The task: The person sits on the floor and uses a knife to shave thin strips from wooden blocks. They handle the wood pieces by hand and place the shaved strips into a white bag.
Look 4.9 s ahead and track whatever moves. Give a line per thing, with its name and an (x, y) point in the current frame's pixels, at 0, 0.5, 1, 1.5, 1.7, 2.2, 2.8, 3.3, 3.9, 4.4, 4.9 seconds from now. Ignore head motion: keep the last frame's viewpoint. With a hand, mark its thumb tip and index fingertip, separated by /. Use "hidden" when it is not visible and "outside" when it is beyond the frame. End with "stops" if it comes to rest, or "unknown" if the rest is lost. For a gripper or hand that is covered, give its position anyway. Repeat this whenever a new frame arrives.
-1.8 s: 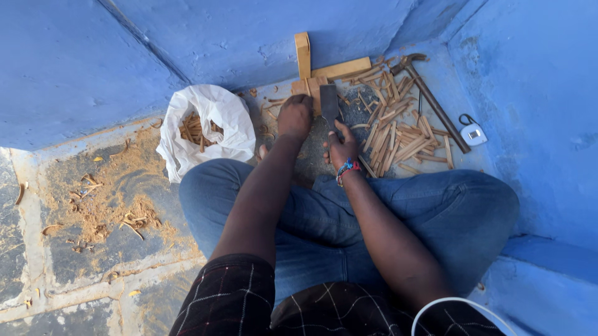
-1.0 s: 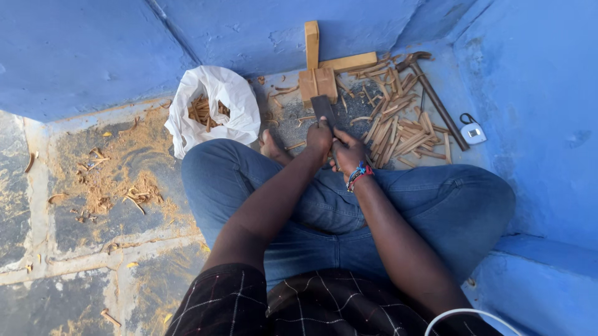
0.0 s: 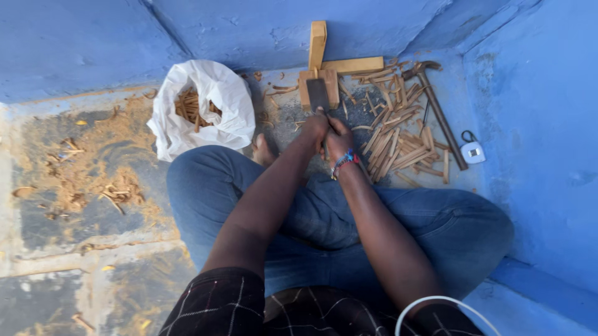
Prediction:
wide flat-bladed knife: (320, 103) (349, 82) (346, 107) (334, 112) (334, 113) (331, 118) (323, 114) (322, 94) (348, 99) (334, 112) (323, 113)
left hand: (319, 100)/(330, 118) (312, 98)/(313, 105) (312, 104)/(316, 98) (314, 102)/(318, 96) (313, 106)/(317, 88) (332, 118)/(339, 132) (323, 116)/(326, 128) (309, 96)/(307, 108) (310, 106)/(314, 97) (311, 102)/(314, 84) (304, 96)/(296, 73)
right hand: (324, 120)/(321, 116) (338, 114)/(345, 101) (342, 129)/(348, 118) (334, 132)/(337, 121) (334, 133)/(337, 122) (335, 138)/(332, 129) (328, 130)/(323, 128) (328, 113)/(331, 102) (343, 122)/(349, 112) (335, 132)/(338, 121) (328, 131)/(328, 121)

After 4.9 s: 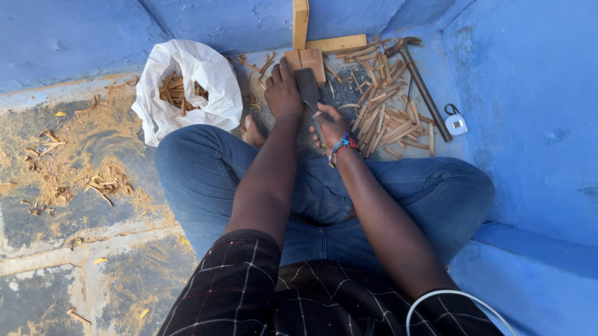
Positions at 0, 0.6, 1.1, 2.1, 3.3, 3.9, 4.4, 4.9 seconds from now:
wide flat-bladed knife: (310, 96) (321, 78) (337, 82) (330, 96) (329, 98) (325, 92) (336, 99) (325, 99)
thin wooden stick: (299, 61) (301, 65) (286, 63) (302, 67) (307, 79) (205, 84) hidden hidden
left hand: (291, 80)/(282, 58) (295, 87)/(297, 71) (276, 57)/(280, 51) (302, 89)/(306, 74) (306, 67)/(314, 64) (191, 53)/(192, 50) (232, 54)/(234, 54) (388, 125)/(396, 119)
right hand: (317, 113)/(316, 104) (322, 97)/(323, 89) (340, 101)/(342, 93) (330, 113)/(332, 104) (324, 115)/(328, 105) (324, 116)/(331, 104) (330, 123)/(339, 110) (314, 122)/(321, 107)

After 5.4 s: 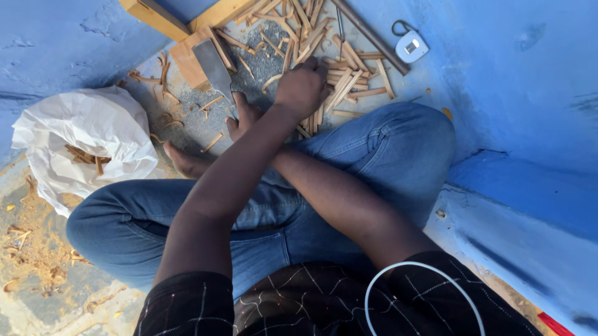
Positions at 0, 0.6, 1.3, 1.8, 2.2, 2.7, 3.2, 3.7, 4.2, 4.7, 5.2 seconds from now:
wide flat-bladed knife: (221, 79) (220, 77) (236, 101) (229, 79) (238, 79) (228, 86) (227, 90) (228, 115) (224, 111) (225, 105) (212, 90)
thin wooden stick: hidden (325, 97) (208, 122) (172, 109) (154, 99) (161, 85) (161, 82) (170, 88) stops
left hand: (328, 93)/(323, 69) (325, 76)/(314, 74) (224, 95)/(218, 74) (174, 82)/(164, 70) (186, 100)/(180, 96) (192, 98)/(186, 88) (199, 101)/(179, 75) (230, 113)/(220, 85) (228, 114)/(215, 88) (226, 110)/(215, 84) (223, 101)/(213, 76)
right hand: (228, 118)/(237, 89) (230, 119)/(236, 94) (233, 125)/(236, 105) (234, 116)/(238, 101) (237, 111)/(243, 97) (233, 119)/(235, 105) (238, 124)/(240, 103) (239, 142)/(235, 123) (240, 140)/(234, 121) (239, 132)/(234, 112) (232, 118)/(228, 105)

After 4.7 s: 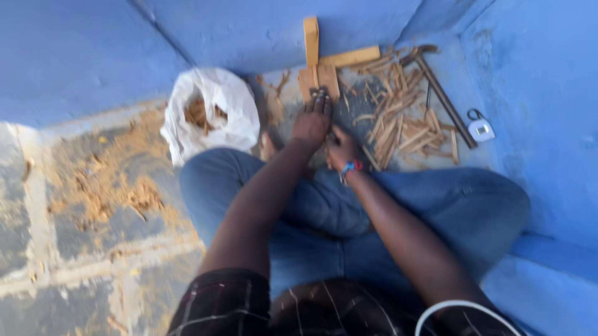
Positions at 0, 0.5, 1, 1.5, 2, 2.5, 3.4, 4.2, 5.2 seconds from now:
wide flat-bladed knife: (323, 109) (320, 94) (324, 77) (347, 85) (350, 86) (334, 91) (324, 99) (317, 83) (349, 74)
thin wooden stick: (316, 78) (316, 78) (312, 71) (308, 63) (306, 69) (309, 64) (312, 62) hidden (306, 67)
left hand: (322, 114)/(324, 91) (323, 106)/(324, 85) (325, 93)/(326, 79) (307, 85)/(312, 70) (307, 93)/(315, 85) (310, 88)/(313, 82) (327, 104)/(334, 119) (320, 84)/(325, 99) (302, 89)/(306, 82)
right hand: (326, 133)/(327, 118) (326, 120)/(325, 110) (330, 104)/(328, 92) (342, 105)/(350, 93) (343, 107)/(350, 97) (333, 114)/(337, 103) (330, 128)/(327, 111) (321, 107)/(320, 95) (344, 99)/(351, 86)

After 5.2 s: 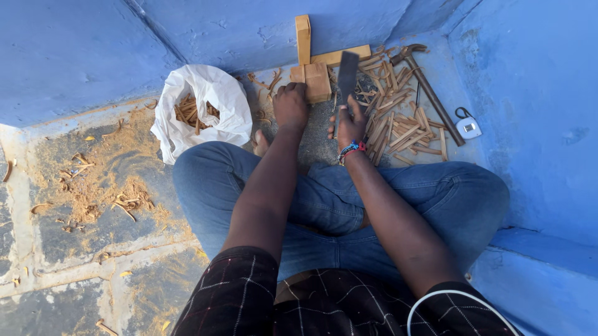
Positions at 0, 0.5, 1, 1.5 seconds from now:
wide flat-bladed knife: (346, 82) (332, 105) (330, 106) (320, 110)
left hand: (301, 96)/(304, 90) (303, 92)/(306, 89) (307, 96)/(299, 85) (317, 108)/(322, 117)
right hand: (342, 105)/(347, 94) (334, 124)/(337, 113) (332, 127)/(334, 116) (328, 134)/(326, 124)

